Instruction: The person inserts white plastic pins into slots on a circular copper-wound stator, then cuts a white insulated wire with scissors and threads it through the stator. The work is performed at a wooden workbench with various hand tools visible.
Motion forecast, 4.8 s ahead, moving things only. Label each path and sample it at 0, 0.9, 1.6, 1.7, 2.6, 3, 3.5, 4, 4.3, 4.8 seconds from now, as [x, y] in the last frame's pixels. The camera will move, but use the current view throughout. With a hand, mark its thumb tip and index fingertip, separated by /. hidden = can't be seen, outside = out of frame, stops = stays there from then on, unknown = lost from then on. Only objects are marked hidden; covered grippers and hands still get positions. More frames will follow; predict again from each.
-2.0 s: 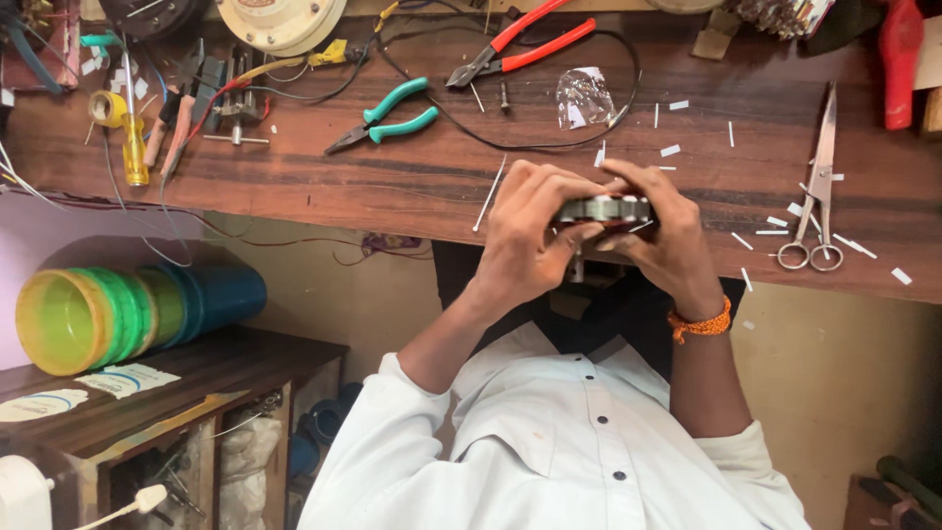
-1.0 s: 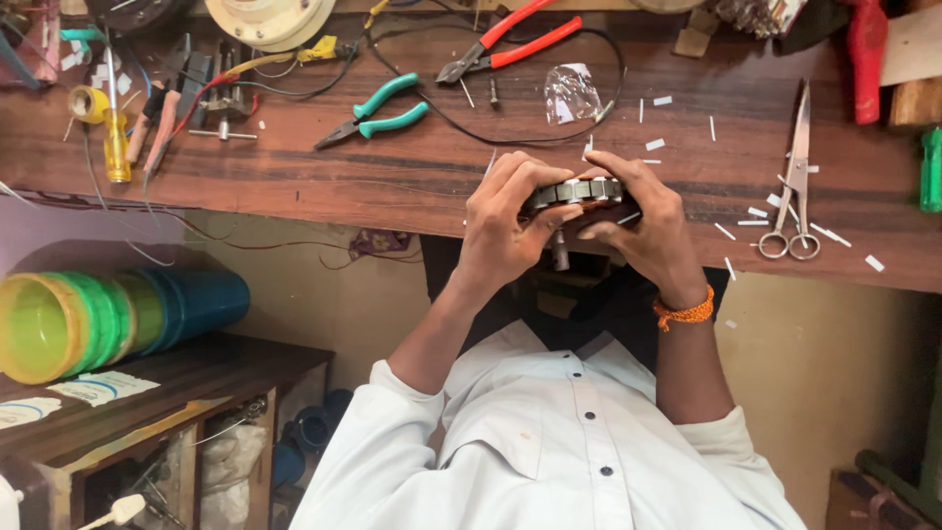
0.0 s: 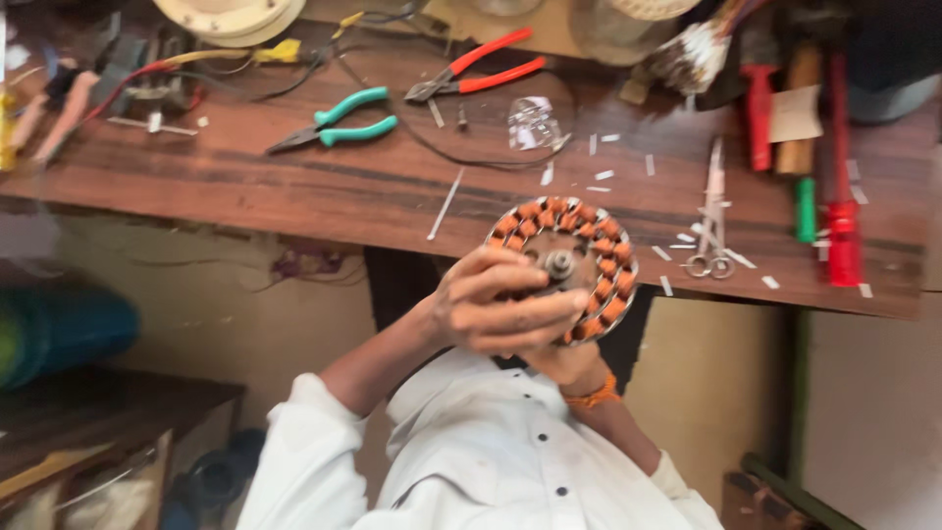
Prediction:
copper-wound circular stator: [562, 269] [779, 349] [838, 481] [838, 475] [598, 232] [561, 213] stops
round metal bearing stand: hidden hidden hidden [617, 122] [538, 217] hidden hidden hidden hidden hidden
left hand: [551, 317]/[562, 319] [519, 160]/[514, 142] unknown
right hand: [563, 277]/[518, 272] [782, 303]/[757, 283] [833, 428]/[819, 414] [827, 419]/[815, 407] [653, 201]/[657, 210] [584, 183]/[611, 199] [575, 187]/[607, 198] [647, 194]/[675, 204] [769, 281]/[738, 301] [806, 345]/[768, 357]

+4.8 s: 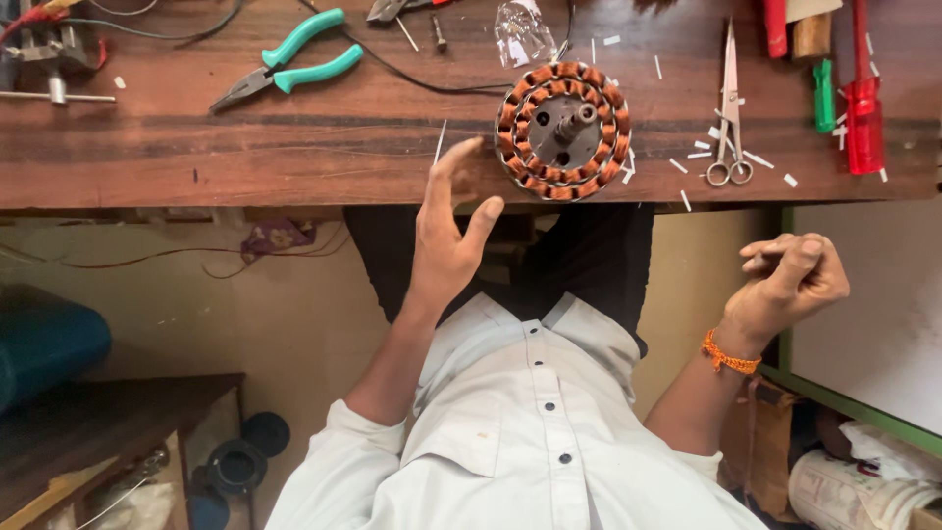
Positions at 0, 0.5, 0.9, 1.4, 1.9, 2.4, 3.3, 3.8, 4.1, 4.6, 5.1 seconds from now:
steel scissors: [729, 110] [729, 110] [729, 110] [729, 110] [729, 110] [764, 90] stops
small white plastic pin: hidden hidden hidden hidden hidden hidden [665, 238] [589, 278] [594, 275] [602, 272] [651, 242]
left hand: [501, 202]/[472, 143] [494, 181]/[472, 120] [496, 155]/[484, 101] [428, 149]/[414, 121] [532, 252]/[537, 243] [500, 275]/[505, 267] [595, 286]/[600, 263] [585, 284]/[587, 270] [572, 285]/[566, 278] [576, 257]/[565, 252] [531, 148]/[531, 130]
right hand: [820, 238]/[777, 256] [803, 327]/[759, 338] [782, 246]/[740, 271] [742, 270]/[718, 287] [792, 225]/[784, 222] [746, 135]/[751, 120] [672, 235]/[673, 233] [598, 274]/[598, 269] [584, 285]/[584, 281] [614, 271]/[605, 270] [665, 241]/[654, 237]

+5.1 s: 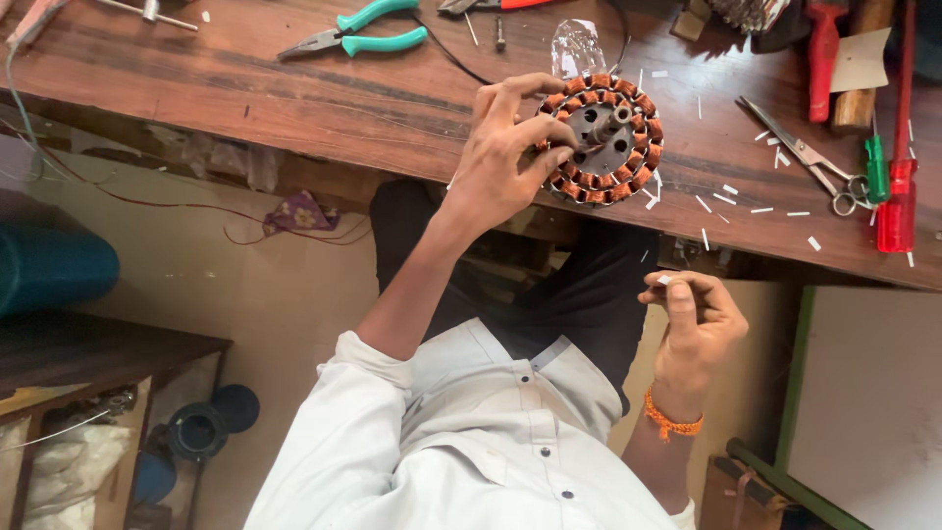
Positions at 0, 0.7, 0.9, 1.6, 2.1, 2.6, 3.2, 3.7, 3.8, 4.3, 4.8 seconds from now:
copper-wound circular stator: [598, 138] [601, 139] [598, 142] [592, 136] [622, 140] [627, 134] [620, 131] [625, 132] [626, 131] [632, 139] [638, 144]
small white plastic pin: [664, 280] [666, 228] [637, 191] hidden hidden hidden hidden hidden hidden hidden hidden
left hand: [563, 161]/[568, 142] [560, 183]/[554, 173] [573, 183]/[567, 176] [600, 193]/[592, 187] [596, 182]/[593, 173] [645, 176]/[662, 71] [642, 139]/[641, 86] [649, 135]/[644, 82] [655, 135]/[646, 82] [664, 142]/[656, 88] [667, 149]/[652, 101]
right hand: [678, 281]/[668, 276] [682, 228]/[678, 234] [650, 188]/[657, 187] [638, 196]/[657, 198] [632, 202]/[659, 199] [634, 198]/[660, 197] [649, 184]/[661, 167] [660, 185]/[669, 182] [669, 184]/[676, 179] [674, 190]/[686, 191] [669, 201]/[678, 197]

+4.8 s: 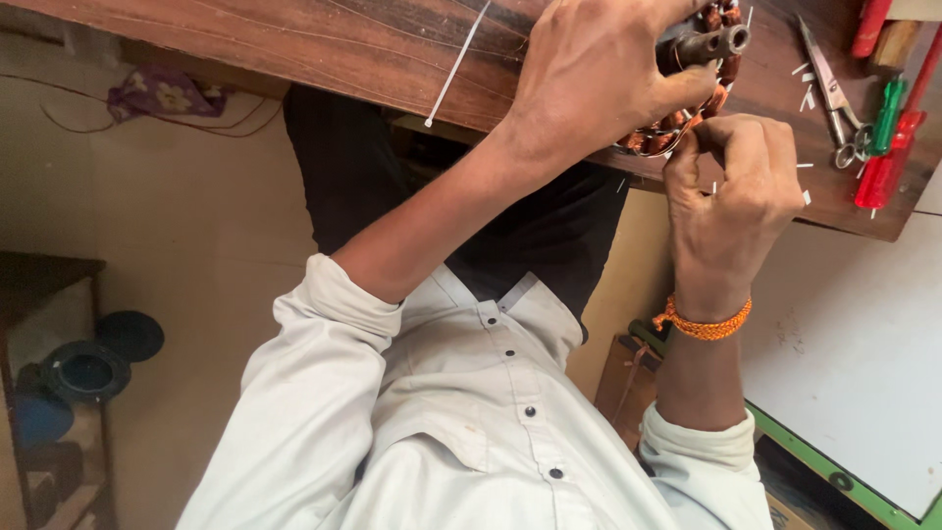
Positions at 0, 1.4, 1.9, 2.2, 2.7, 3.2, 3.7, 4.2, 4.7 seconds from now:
copper-wound circular stator: [674, 66] [656, 64] [661, 70] [664, 74] [668, 75] [654, 58] [645, 46] stops
left hand: [703, 76]/[700, 1] [679, 66]/outside [684, 69]/outside [691, 70]/outside [696, 69]/[671, 20] [671, 56]/outside [495, 81]/[500, 13] [553, 222]/[567, 176] [611, 254]/[640, 226]
right hand: [688, 144]/[702, 141] [655, 137]/[674, 128] [649, 144]/[675, 134] [662, 144]/[681, 134] [661, 141]/[678, 132] [718, 163]/[722, 133] [627, 122]/[641, 96] [647, 146]/[644, 130] [721, 220]/[696, 207]

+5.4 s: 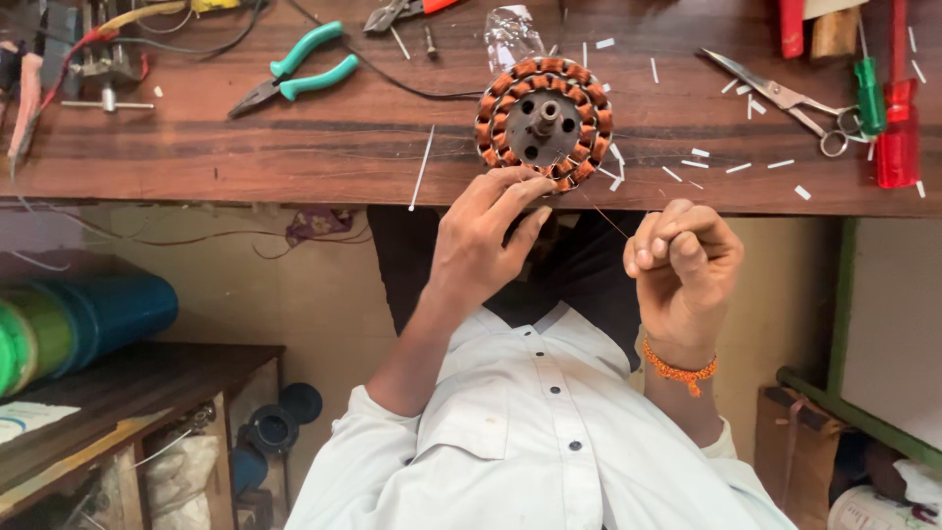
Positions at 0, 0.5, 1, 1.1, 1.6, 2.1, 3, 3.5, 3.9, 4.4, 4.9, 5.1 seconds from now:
left hand: [545, 212]/[550, 183] [578, 241]/[594, 230] [543, 198]/[540, 180] [563, 212]/[550, 176] [566, 198]/[562, 175] [567, 196]/[565, 176] [579, 269]/[611, 257] [566, 210]/[567, 197] [572, 199]/[574, 186] [580, 198]/[581, 158] [583, 199]/[584, 170] [583, 197]/[584, 174]
right hand: [691, 245]/[669, 245] [623, 267]/[608, 259] [647, 268]/[634, 255] [649, 275]/[632, 262] [634, 284]/[616, 271] [661, 281]/[638, 268] [662, 281]/[650, 266] [672, 288]/[656, 274] [652, 260]/[643, 259] [604, 197]/[618, 196] [613, 182]/[624, 182] [612, 183]/[623, 182]

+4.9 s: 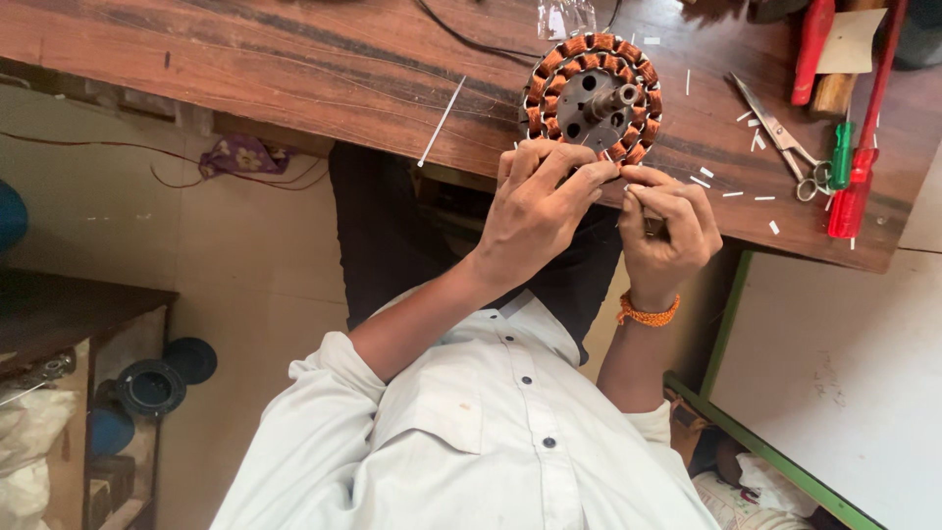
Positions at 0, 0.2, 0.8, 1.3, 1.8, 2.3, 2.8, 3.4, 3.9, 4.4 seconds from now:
left hand: [598, 194]/[613, 166] [600, 192]/[612, 170] [602, 195]/[608, 172] [599, 190]/[607, 178] [605, 189]/[610, 179] [600, 188]/[609, 180] [598, 186]/[608, 180] [597, 188]/[606, 178] [595, 180]/[606, 172] [590, 172]/[613, 165]
right hand: [626, 184]/[639, 186] [623, 184]/[637, 186] [615, 188]/[629, 190] [616, 193]/[639, 185] [602, 287]/[605, 231] [634, 222]/[652, 173] [634, 213]/[646, 196] [595, 257]/[593, 220] [658, 188]/[664, 154] [653, 176]/[661, 150]

